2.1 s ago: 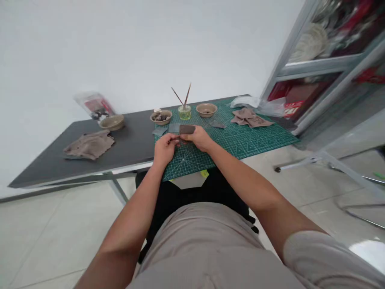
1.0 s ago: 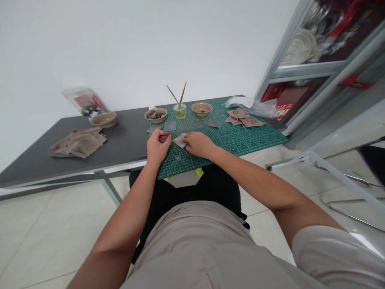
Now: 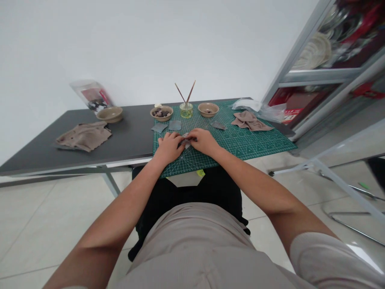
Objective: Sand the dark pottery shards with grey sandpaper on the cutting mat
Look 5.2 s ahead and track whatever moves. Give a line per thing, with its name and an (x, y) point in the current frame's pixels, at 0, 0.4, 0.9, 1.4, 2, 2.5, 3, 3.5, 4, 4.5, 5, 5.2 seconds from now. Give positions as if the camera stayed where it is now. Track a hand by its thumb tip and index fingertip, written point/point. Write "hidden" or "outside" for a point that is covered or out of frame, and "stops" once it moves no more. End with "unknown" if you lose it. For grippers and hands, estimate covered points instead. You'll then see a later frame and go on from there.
right hand: (192, 140)/(185, 140) (186, 142)/(185, 143) (188, 143)/(186, 144) (190, 142)/(188, 143) (187, 143)/(186, 144) (187, 144)/(187, 145) (188, 144)/(188, 146) (190, 143)/(191, 146) (193, 141)/(193, 144) (188, 144)/(189, 146) (188, 144)/(188, 147) (194, 142)/(193, 144)

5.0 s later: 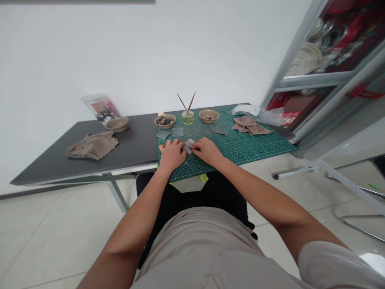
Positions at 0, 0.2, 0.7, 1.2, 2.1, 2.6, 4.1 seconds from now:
grey sandpaper with a brown side: (189, 146) (191, 146) (191, 146) (190, 146) (191, 145) (185, 146) (186, 138)
small dark pottery shard: (192, 149) (198, 145) (198, 146) (197, 145) (186, 147) (175, 143) (180, 140)
left hand: (186, 148)/(186, 146) (186, 149)/(186, 146) (187, 149)/(187, 147) (186, 149)/(186, 146) (189, 149)/(189, 146) (179, 144)/(180, 141) (181, 144)/(182, 142)
right hand: (192, 150)/(192, 152) (198, 147)/(197, 149) (199, 148)/(198, 149) (197, 148)/(197, 149) (192, 147)/(189, 139) (190, 146)/(189, 143) (188, 141)/(189, 139)

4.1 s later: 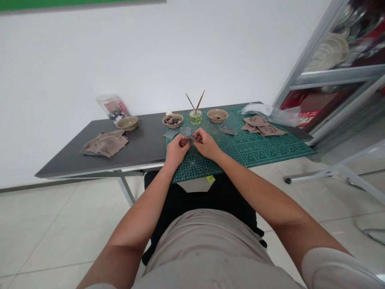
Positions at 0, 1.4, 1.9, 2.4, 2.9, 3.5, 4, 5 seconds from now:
right hand: (195, 142)/(196, 139) (191, 139)/(195, 133) (191, 136)/(194, 135) (189, 141)/(195, 130) (190, 141)/(195, 132) (191, 140)/(197, 132) (189, 144)/(191, 133) (190, 142)/(194, 139)

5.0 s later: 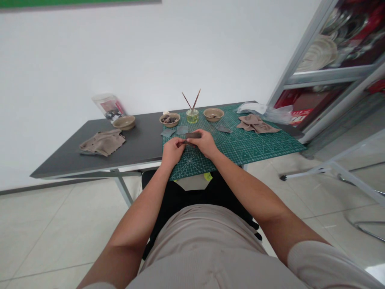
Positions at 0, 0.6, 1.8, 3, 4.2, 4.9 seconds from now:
right hand: (187, 140)/(191, 137) (187, 139)/(192, 136) (187, 141)/(190, 135) (187, 141)/(193, 125) (188, 139)/(195, 131) (190, 136)/(197, 130)

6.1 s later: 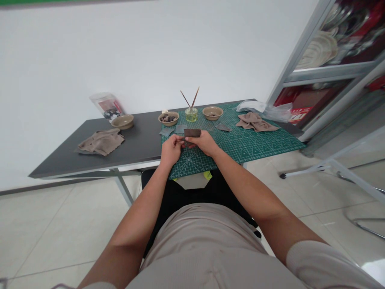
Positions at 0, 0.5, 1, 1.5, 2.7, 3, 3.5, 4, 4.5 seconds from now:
grey sandpaper with a brown side: (192, 133) (194, 131) (193, 133) (193, 132) (192, 143) stops
small dark pottery shard: (183, 141) (182, 142) (184, 142) (183, 142) (180, 138) (182, 139) (185, 143) (191, 146) (192, 145)
left hand: (181, 142)/(184, 141) (180, 142)/(182, 142) (181, 143)/(183, 144) (181, 143)/(183, 143) (182, 140)/(179, 136) (183, 142)/(182, 139) (186, 145)/(186, 138) stops
right hand: (185, 140)/(185, 136) (186, 137)/(186, 134) (184, 139)/(185, 136) (184, 138)/(187, 137) (195, 150)/(187, 133) (187, 146)/(185, 134) (188, 142)/(188, 137) (192, 146)/(192, 148) (193, 147)/(190, 149)

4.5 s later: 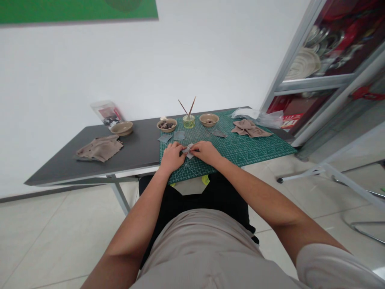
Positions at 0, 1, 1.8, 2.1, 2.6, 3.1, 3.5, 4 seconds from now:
grey sandpaper with a brown side: (188, 151) (187, 153) (192, 148) (193, 137) (205, 134) (205, 131) (207, 132) (210, 134)
small dark pottery shard: (190, 151) (187, 150) (185, 149) (179, 146) (180, 148) stops
left hand: (186, 153)/(187, 149) (185, 153)/(187, 151) (185, 150)/(187, 148) (181, 147)/(180, 146) (183, 149)/(181, 149) stops
right hand: (191, 153)/(188, 154) (190, 151)/(187, 153) (190, 155)/(188, 143) (194, 141)/(194, 131) (203, 135)/(199, 131) (201, 135)/(203, 131) (192, 135)/(193, 128) (179, 139)/(179, 133)

